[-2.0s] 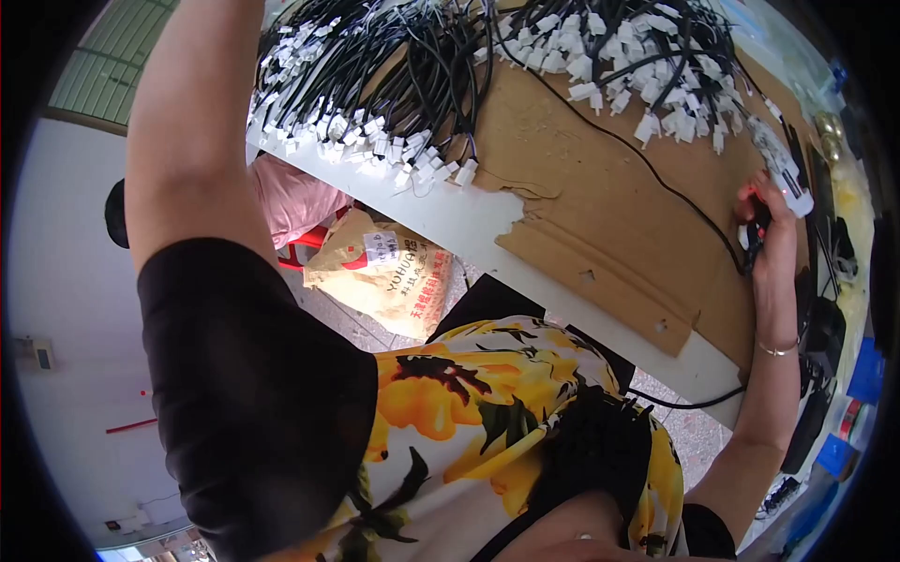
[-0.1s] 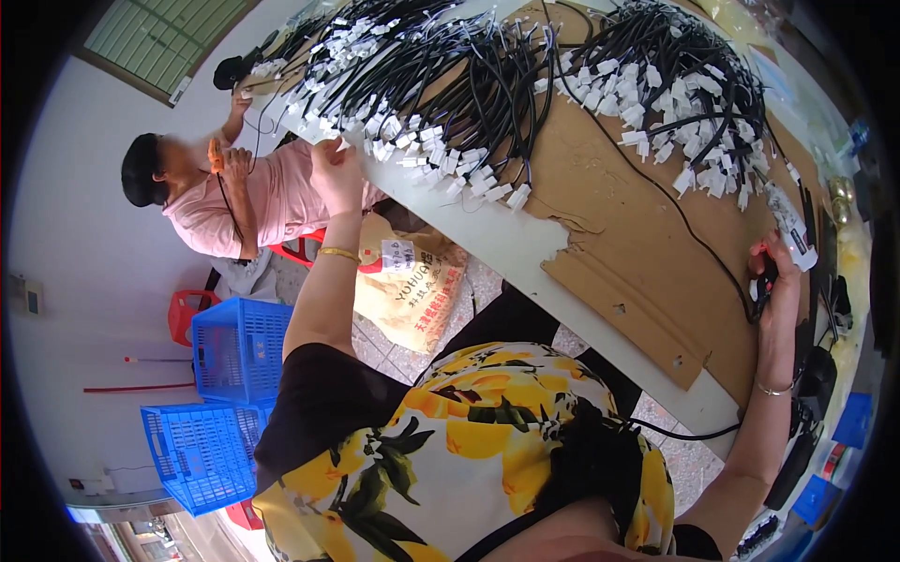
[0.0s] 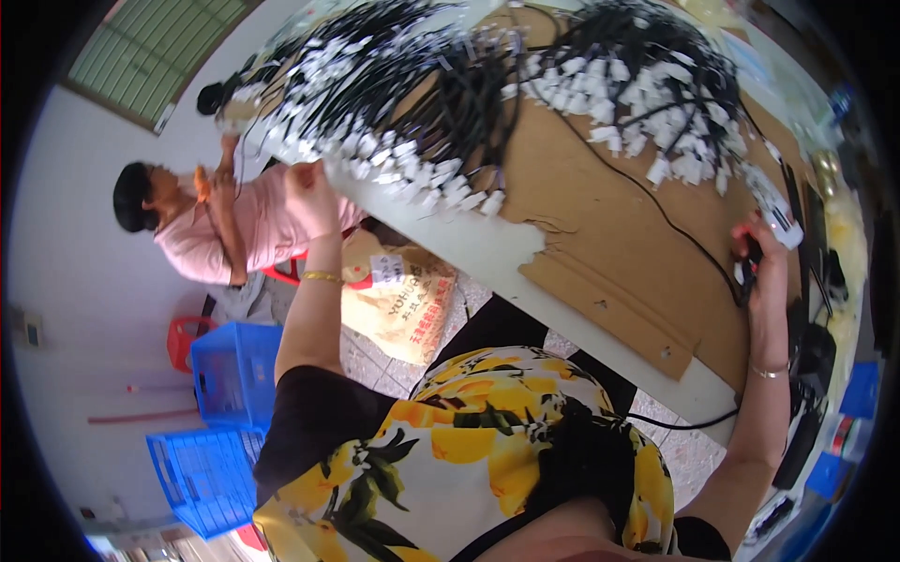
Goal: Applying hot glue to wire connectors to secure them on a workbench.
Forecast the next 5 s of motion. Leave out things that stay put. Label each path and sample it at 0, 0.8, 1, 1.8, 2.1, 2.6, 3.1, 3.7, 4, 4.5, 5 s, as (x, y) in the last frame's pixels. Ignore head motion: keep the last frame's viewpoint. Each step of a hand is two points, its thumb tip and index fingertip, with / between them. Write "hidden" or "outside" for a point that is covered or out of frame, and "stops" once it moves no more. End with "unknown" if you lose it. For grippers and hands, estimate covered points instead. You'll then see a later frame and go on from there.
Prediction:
white hot glue gun: (775, 215) (766, 206) (767, 205) (759, 201) (757, 198) (750, 198) (757, 195) (776, 209) (785, 220) (754, 228) (754, 223)
black cable with white connector: hidden hidden hidden (599, 17) outside outside (701, 14) (701, 93) (702, 93) (706, 101) (710, 103)
left hand: (317, 162)/(310, 166) (511, 21)/(504, 22) (495, 11)/(501, 9) (591, 47)/(579, 46) outside unknown
right hand: (753, 215)/(749, 211) (742, 204)/(734, 220) (740, 200)/(734, 216) (736, 206)/(732, 215) (733, 201)/(730, 206) (727, 207)/(722, 207) (732, 198)/(726, 200) (749, 209)/(743, 214) (755, 221)/(747, 222) (723, 238)/(721, 236) (727, 236)/(724, 233)

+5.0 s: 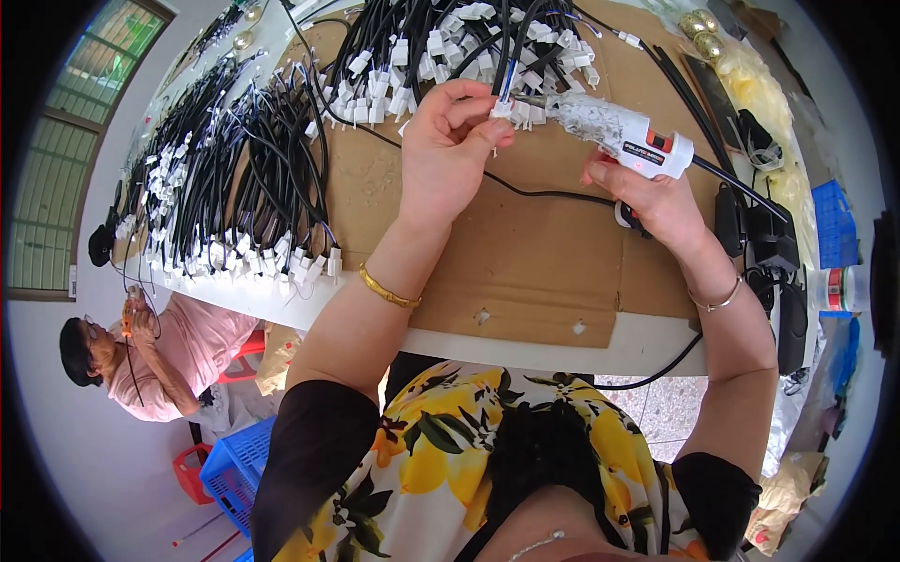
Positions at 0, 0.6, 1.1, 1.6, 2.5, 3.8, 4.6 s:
white hot glue gun: (633, 139) (622, 140) (620, 140) (620, 140) (621, 140) (621, 143) (612, 148)
black cable with white connector: (523, 28) (530, 34) (536, 36) (553, 43) (555, 47) (568, 68) (571, 78)
left hand: (498, 119)/(491, 90) (500, 123)/(491, 100) (499, 123)/(489, 101) (490, 123)/(486, 102) (494, 125)/(487, 102) (502, 132)/(482, 104) (500, 129)/(485, 112)

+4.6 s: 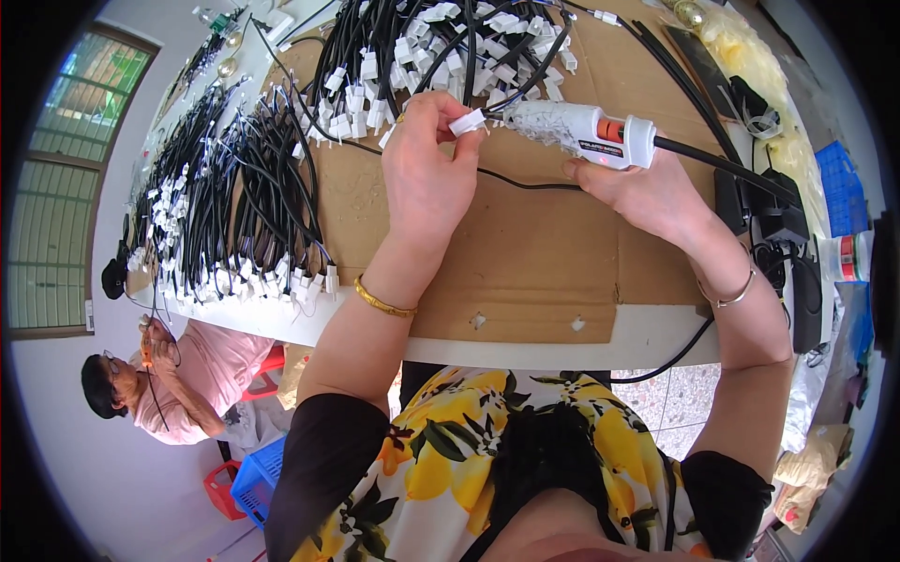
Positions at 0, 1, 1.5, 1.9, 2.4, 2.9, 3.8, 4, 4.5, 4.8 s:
black cable with white connector: (541, 67) (531, 45) (521, 40) (506, 37) (519, 51) (521, 53) (530, 59) stops
left hand: (476, 130)/(458, 115) (469, 122)/(449, 105) (466, 122)/(459, 110) (463, 122)/(466, 117) (475, 129)/(469, 118) (465, 119)/(472, 111) (447, 109)/(472, 113) unknown

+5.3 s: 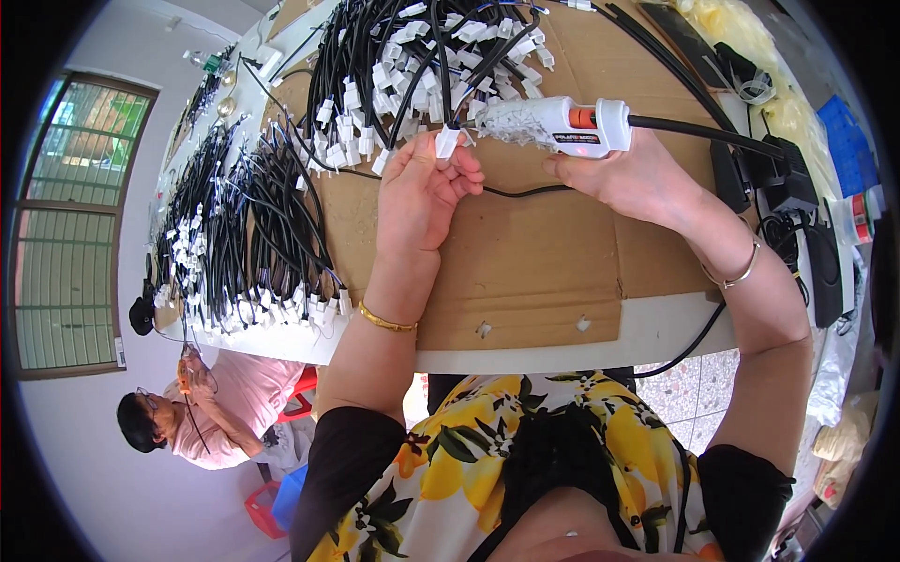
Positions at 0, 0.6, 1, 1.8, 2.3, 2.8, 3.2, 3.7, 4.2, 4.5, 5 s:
white hot glue gun: (570, 125) (572, 121) (574, 120) (570, 124) (571, 124) (572, 122) (569, 122) (585, 114) (595, 109) (597, 104) (603, 102)
black cable with white connector: (495, 60) (491, 55) (489, 57) (490, 58) (490, 58) (490, 57) (490, 57) (489, 53) (460, 32) (474, 40) (522, 43)
right hand: (555, 162)/(559, 150) (554, 160)/(555, 144) (554, 161)/(559, 150) (552, 164)/(557, 151) (554, 162)/(558, 150) (554, 160)/(562, 151) (552, 162)/(558, 151) (556, 153)/(567, 146) (562, 156)/(574, 147) (562, 153)/(573, 142) (564, 147)/(573, 137)

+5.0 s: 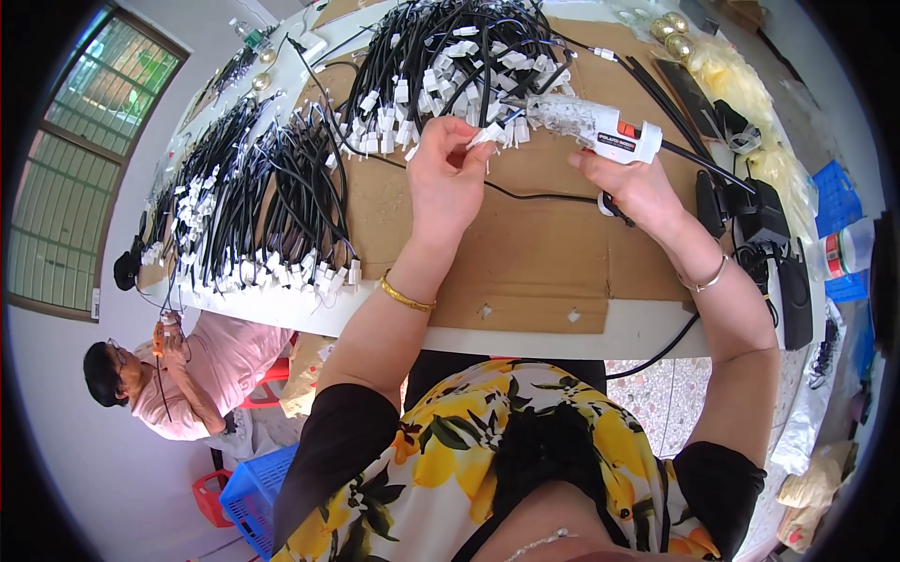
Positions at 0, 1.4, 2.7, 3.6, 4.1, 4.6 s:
white hot glue gun: (612, 131) (625, 119) (616, 135) (614, 115) (614, 111) (618, 108)
black cable with white connector: (555, 76) (219, 190) hidden hidden hidden hidden
left hand: (487, 143)/(470, 132) (191, 231)/(185, 240) (230, 308)/(230, 307) (694, 377)/(679, 373) (673, 370)/(668, 365) (667, 339)/(668, 329)
right hand: (577, 162)/(584, 156) (594, 144)/(593, 140) (592, 162)/(594, 153) (588, 142)/(585, 136) (593, 133)/(587, 136) (600, 122)/(593, 138)

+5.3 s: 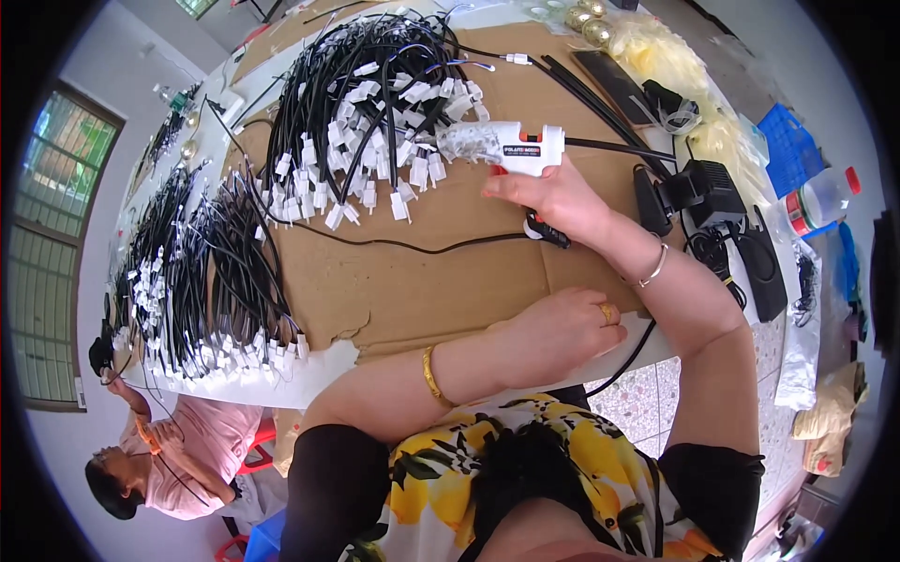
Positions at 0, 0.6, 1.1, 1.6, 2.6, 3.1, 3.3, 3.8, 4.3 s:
white hot glue gun: (517, 148) (512, 152) (499, 161) (476, 187) (466, 169) (468, 165) (474, 149) (501, 144) (510, 146)
black cable with white connector: hidden hidden hidden hidden (309, 122) (326, 104) (340, 52) hidden hidden
left hand: (597, 349)/(615, 337) (600, 349)/(615, 335) (625, 373)/(624, 360) (539, 379)/(555, 370) (320, 195)/(313, 186) (321, 159)/(311, 161) (296, 89)/(282, 101) (232, 6)/(216, 23) (190, 25)/(198, 17)
right hand: (493, 185)/(494, 174) (488, 193)/(487, 178) (480, 206)/(482, 192) (465, 228)/(462, 212) (460, 207)/(453, 181) (470, 200)/(454, 180) (466, 188)/(459, 164) (471, 177)/(469, 163) (480, 173)/(480, 165)

